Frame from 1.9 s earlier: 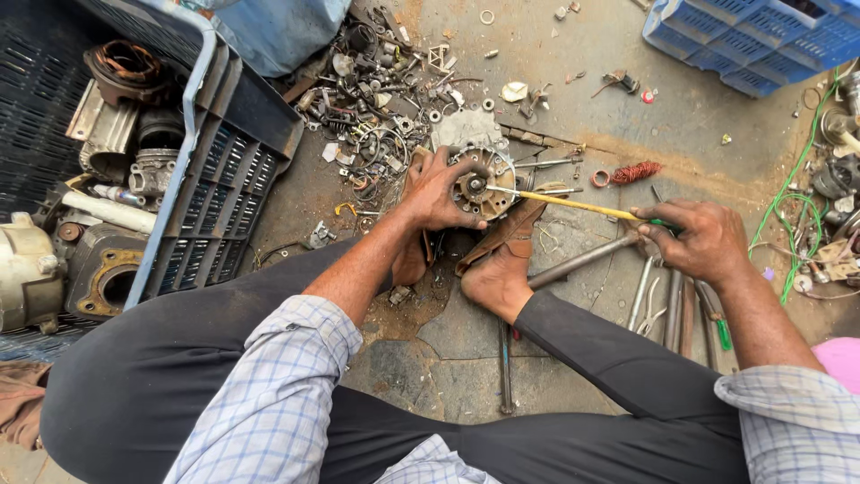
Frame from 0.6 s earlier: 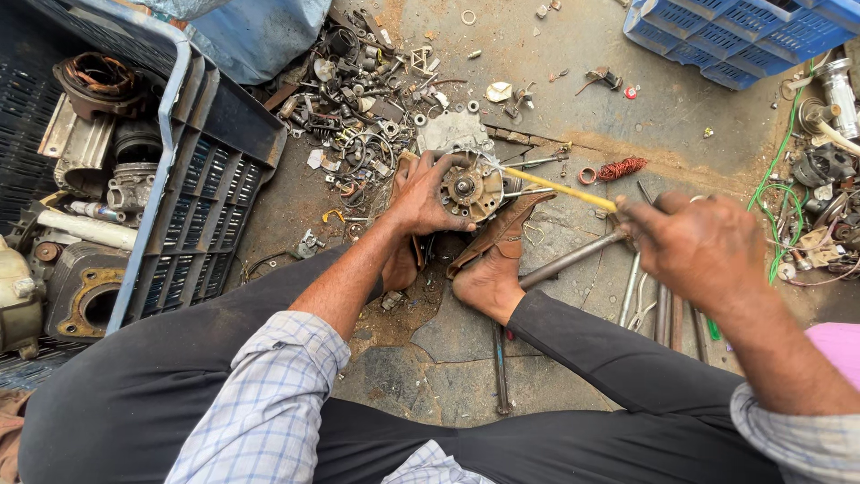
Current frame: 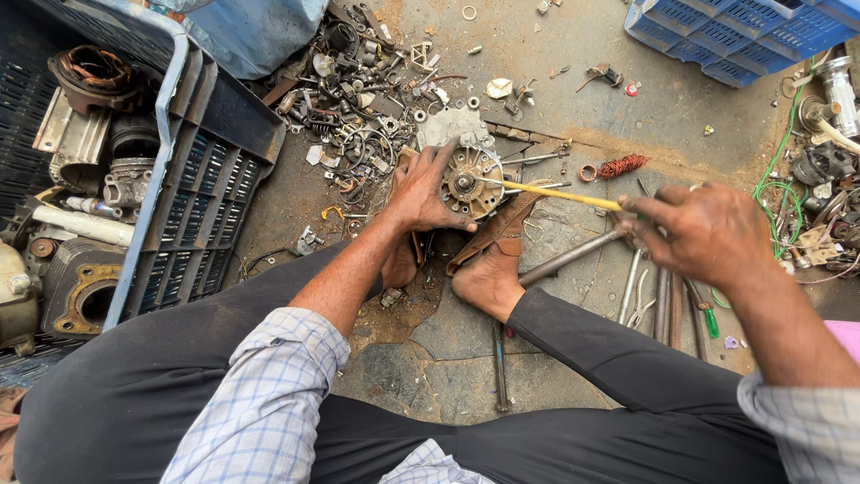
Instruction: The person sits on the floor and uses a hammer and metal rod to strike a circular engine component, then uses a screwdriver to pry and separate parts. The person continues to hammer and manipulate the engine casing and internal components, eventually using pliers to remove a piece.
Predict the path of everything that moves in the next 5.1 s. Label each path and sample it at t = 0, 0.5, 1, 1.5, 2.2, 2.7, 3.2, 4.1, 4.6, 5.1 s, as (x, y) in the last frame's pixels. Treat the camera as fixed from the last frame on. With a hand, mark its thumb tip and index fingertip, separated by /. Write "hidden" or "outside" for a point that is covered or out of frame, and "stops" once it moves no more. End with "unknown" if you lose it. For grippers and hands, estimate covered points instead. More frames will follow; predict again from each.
long yellow screwdriver with green handle: (594, 202) (571, 196) (584, 200) (641, 223) (628, 265) (615, 267) (607, 262) (639, 283) (676, 306) (676, 306)
round crankcase half with crankshaft, piston and studs: (470, 181) (467, 182) (463, 178) (465, 185) (474, 186) (472, 166) (488, 146) (582, 284) (571, 310) (539, 349)
left hand: (468, 236)/(459, 140) (465, 235)/(450, 137) (469, 218)/(458, 146) (432, 153)/(420, 131) (481, 243)/(460, 142) (482, 221)/(453, 121) (468, 194)/(448, 111) (602, 382)/(568, 216) (574, 428)/(567, 223) (525, 430)/(557, 254)
right hand: (628, 231)/(630, 210) (598, 215)/(612, 206) (603, 217)/(614, 215) (671, 251)/(683, 250) (648, 282)/(655, 267) (638, 287)/(646, 273) (629, 281)/(636, 267) (584, 308)/(574, 299) (581, 323)/(573, 314) (581, 344)/(585, 320)

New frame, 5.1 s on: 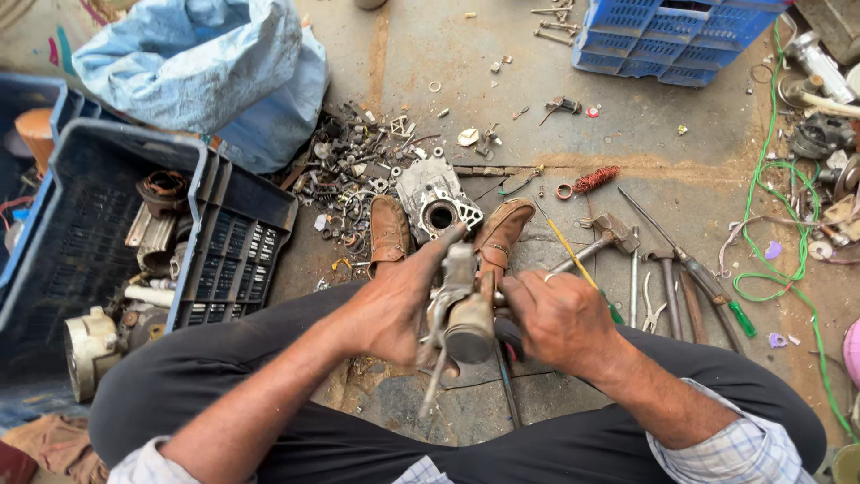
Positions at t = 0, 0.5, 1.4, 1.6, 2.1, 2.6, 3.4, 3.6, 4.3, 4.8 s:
round crankcase half with crankshaft, piston and studs: (460, 302) (459, 305) (452, 320) (451, 322) (421, 266) (416, 197) (411, 217) (435, 242) (522, 274) (558, 291)
left hand: (455, 370)/(456, 223) (449, 373)/(450, 251) (428, 371)/(456, 334) (422, 380)/(452, 325) (422, 267)/(408, 253) (427, 228)/(396, 160) (404, 214)/(404, 184) (416, 245)/(429, 229) (509, 341)/(475, 239) (568, 357)/(503, 237)
right hand: (511, 302)/(510, 281) (524, 314)/(508, 282) (513, 308)/(514, 293) (521, 334)/(521, 307) (525, 259)/(537, 228) (519, 273)/(527, 233) (511, 261)/(525, 227) (520, 247)/(519, 220) (572, 234)/(541, 245) (562, 245)/(527, 251)

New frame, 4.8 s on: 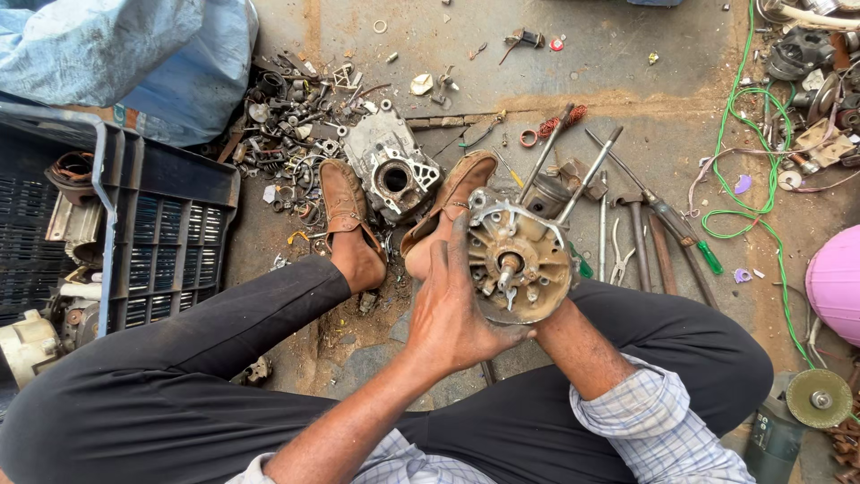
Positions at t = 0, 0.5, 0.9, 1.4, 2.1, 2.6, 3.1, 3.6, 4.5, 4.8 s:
round crankcase half with crankshaft, piston and studs: (517, 262) (504, 260) (403, 237) (238, 281) outside hidden (112, 135) (269, 146) (317, 192) (358, 161)
left hand: (530, 332)/(453, 209) (547, 334)/(446, 209) (401, 304)/(413, 219) (131, 370)/(265, 236) outside/(0, 366) unknown
right hand: (522, 210)/(484, 220) (526, 216)/(481, 221) (525, 242)/(481, 237) (623, 257)/(563, 221) (521, 166)/(502, 165) (485, 179)/(497, 183) (459, 257)/(474, 239) (454, 268)/(465, 244) (390, 221)/(419, 151) (438, 263)/(457, 198)

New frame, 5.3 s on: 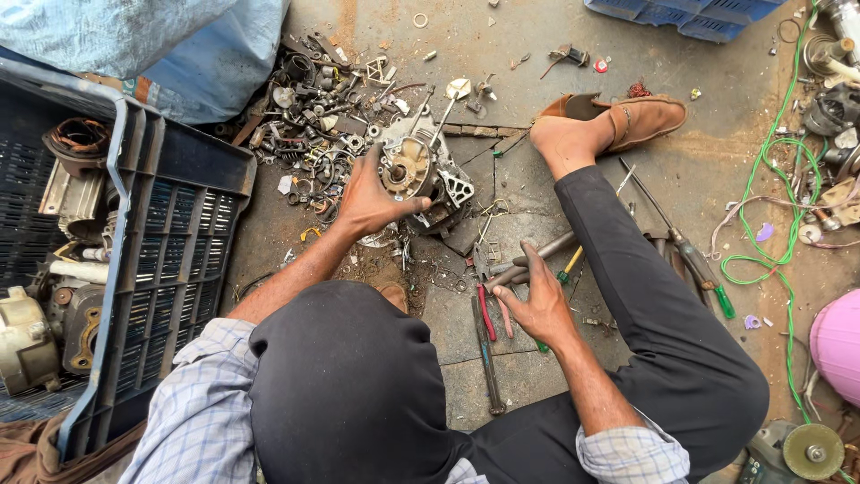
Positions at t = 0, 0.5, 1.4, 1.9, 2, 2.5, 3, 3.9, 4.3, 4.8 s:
round crankcase half with crankshaft, piston and studs: (410, 164) (386, 161) (398, 205) (393, 201) (394, 201) (393, 199) (398, 199) (397, 213) (403, 202) (405, 199)
large metal-handled hammer: (554, 247) (554, 247) (554, 247) (554, 247) (553, 250) (555, 277) (459, 291) (407, 273) (395, 270) (393, 267)
left hand: (428, 208)/(373, 142) (397, 216)/(358, 122) (401, 254)/(377, 159) (406, 252)/(366, 161) (408, 251)/(362, 163) (414, 248)/(347, 166) (409, 251)/(358, 172) (404, 252)/(363, 167) stops
right hand: (497, 291)/(529, 241) (497, 290)/(526, 242) (518, 286)/(546, 262) (550, 260)/(572, 246) (542, 249)/(578, 256) (553, 256)/(551, 259) (460, 336)/(470, 309) (441, 273)/(456, 237) (444, 290)/(450, 249) (448, 292)/(456, 245)

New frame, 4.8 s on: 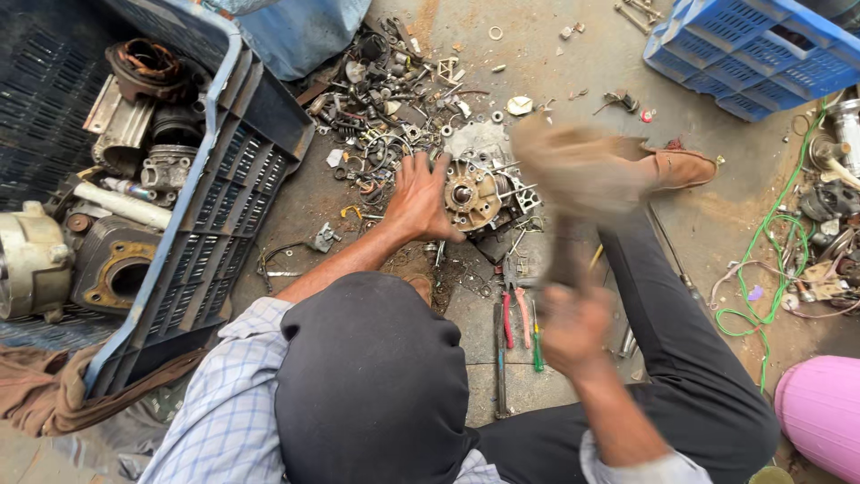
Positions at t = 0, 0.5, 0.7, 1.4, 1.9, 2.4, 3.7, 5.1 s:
round crankcase half with crankshaft, piston and studs: (469, 195) (494, 181) (495, 174) (487, 173) (480, 178) (488, 175) (416, 182) (411, 251)
large metal-handled hammer: (571, 249) (603, 257) (591, 291) (547, 326) (545, 303) (583, 246) (529, 338) (502, 335)
left hand: (452, 240)/(441, 158) (486, 217)/(465, 140) (486, 204)/(457, 143) (469, 177)/(456, 157) (458, 182)/(439, 150) (478, 190)/(448, 144) (393, 194)/(406, 196) (395, 244)/(415, 239)
right hand: (547, 284)/(558, 244) (602, 287)/(602, 253) (592, 316)/(589, 289) (545, 338)/(541, 319) (543, 313)/(542, 297) (579, 279)/(594, 240) (514, 343)/(523, 314) (514, 218)/(551, 185)

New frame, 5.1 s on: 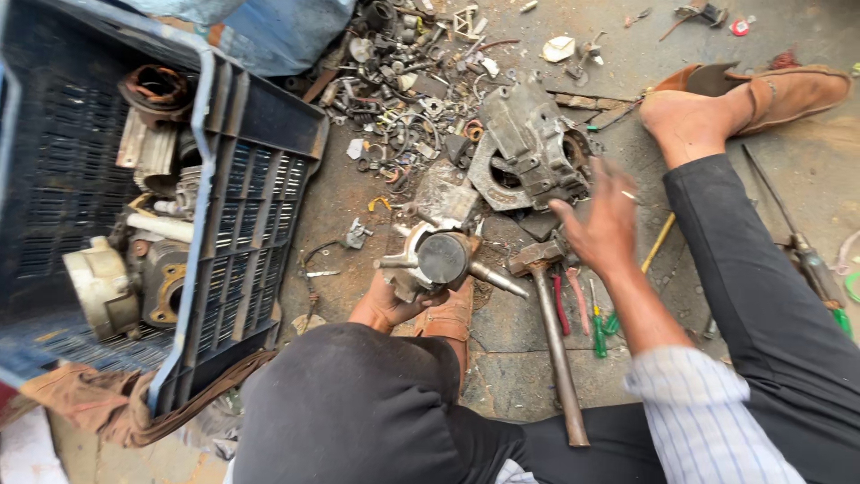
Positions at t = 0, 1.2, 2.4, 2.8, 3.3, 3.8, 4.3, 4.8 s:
round crankcase half with crankshaft, piston and studs: (433, 261) (416, 206) (451, 189) (461, 187) (467, 186) (475, 183) (476, 195) (479, 183)
large metal-handled hammer: (554, 329) (554, 329) (554, 329) (549, 330) (551, 338) (567, 294) (546, 267) (551, 245)
grey engine casing with round bore: (535, 145) (517, 143) (504, 147) stops
left hand: (413, 256)/(436, 247) (400, 241)/(379, 203) (427, 218)/(409, 173) (441, 211)/(419, 166) (438, 178)/(418, 163) (438, 171)/(436, 151) (444, 173)/(436, 153) (436, 175)/(432, 156)
right hand: (552, 205)/(597, 159) (519, 189)/(519, 173) (545, 329)/(570, 318) (524, 334)/(541, 338) (527, 336)/(537, 342) (569, 325)/(560, 334) (533, 275)/(557, 274) (540, 268)/(546, 269)

